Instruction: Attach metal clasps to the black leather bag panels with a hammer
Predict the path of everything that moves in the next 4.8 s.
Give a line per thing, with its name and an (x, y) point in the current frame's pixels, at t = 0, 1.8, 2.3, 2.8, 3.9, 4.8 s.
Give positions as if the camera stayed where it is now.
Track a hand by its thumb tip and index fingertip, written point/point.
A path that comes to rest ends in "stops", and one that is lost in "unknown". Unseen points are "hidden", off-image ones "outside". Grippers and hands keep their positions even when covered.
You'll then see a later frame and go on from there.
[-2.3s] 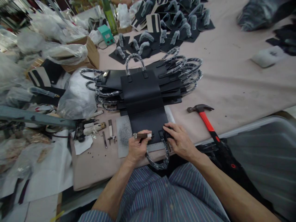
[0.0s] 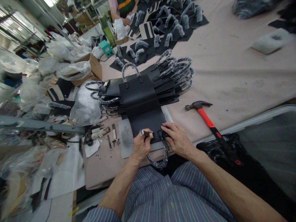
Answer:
red and black claw hammer: (210, 125) (181, 124) (212, 127) (200, 117) (202, 123) (202, 123)
flat metal pronged punch with tape: (146, 134) (150, 133) (150, 133) (149, 133) (108, 137) (102, 144)
left hand: (150, 136)/(151, 133) (151, 137)/(153, 134) (151, 137)/(153, 134) (151, 137)/(152, 135) (117, 137)/(117, 137) (109, 138)/(111, 140)
right hand: (168, 137)/(160, 128) (187, 153)/(201, 155) (199, 154)/(209, 155) (203, 124)/(206, 130) (166, 135)/(158, 130) (166, 138)/(161, 133)

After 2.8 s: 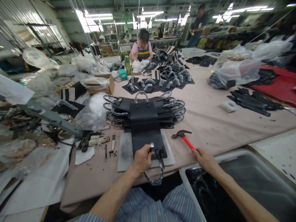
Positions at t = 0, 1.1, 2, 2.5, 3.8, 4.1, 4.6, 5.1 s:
flat metal pronged punch with tape: (152, 147) (116, 143) (102, 151) (102, 158) stops
thin metal rod punch: (106, 152) hidden hidden (106, 152) (145, 147) (145, 147) (147, 147) (148, 148)
left hand: (151, 152)/(153, 151) (123, 145)/(121, 146) (110, 146)/(109, 149) (107, 149)/(104, 152) (147, 148)/(148, 148) (148, 148)/(148, 148) (148, 148)/(149, 148) (150, 149)/(150, 149)
right hand: (193, 150)/(194, 156) (164, 153)/(158, 148) (163, 156)/(159, 151) (162, 156)/(159, 151) (164, 155)/(160, 149) (164, 155)/(160, 149) (165, 155)/(160, 149) (182, 149)/(181, 142)

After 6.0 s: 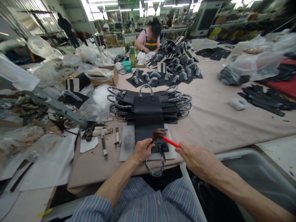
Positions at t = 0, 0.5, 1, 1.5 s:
red and black claw hammer: (176, 145) (207, 129) (194, 143) (198, 145)
right hand: (178, 146)/(183, 153) (190, 141)/(192, 148) (194, 143)/(194, 151) (167, 149)/(160, 140)

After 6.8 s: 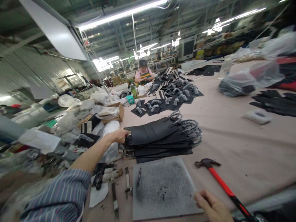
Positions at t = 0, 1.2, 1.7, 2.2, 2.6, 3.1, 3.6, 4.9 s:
black leather bag panel with metal clasp: (149, 133) (158, 159) (159, 159) (159, 158) (158, 153) stops
flat metal pronged punch with tape: (128, 181) (128, 181) (128, 181) (128, 181) (128, 181) (127, 178) (135, 170) (169, 178)
left hand: (123, 139)/(125, 139) outside/(192, 219) outside (160, 197)/(162, 189) (141, 187)/(144, 184) (131, 183)/(127, 187) (142, 175)/(138, 173) (177, 184)/(176, 181)

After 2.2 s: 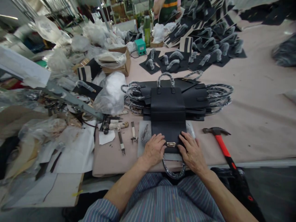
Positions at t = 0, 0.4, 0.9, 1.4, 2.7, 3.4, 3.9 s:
flat metal pronged punch with tape: (134, 131) (134, 131) (131, 129) (144, 124) (176, 136) (180, 139) (183, 142)
left hand: (163, 147)/(166, 142) (147, 138)/(150, 137) (135, 133)/(131, 135) (153, 129)/(146, 127) (183, 141)/(183, 139) (187, 144)/(188, 142) (189, 145)/(191, 142)
right hand: (180, 145)/(178, 136) (185, 149)/(180, 140) (186, 151)/(182, 138) (185, 150)/(187, 136) (187, 149)/(189, 136) stops

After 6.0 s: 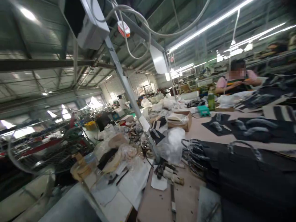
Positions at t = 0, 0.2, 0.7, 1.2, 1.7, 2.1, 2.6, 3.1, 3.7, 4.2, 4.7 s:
flat metal pronged punch with tape: outside outside (236, 207) (206, 205) (212, 214) (215, 216) (217, 219) outside outside outside outside

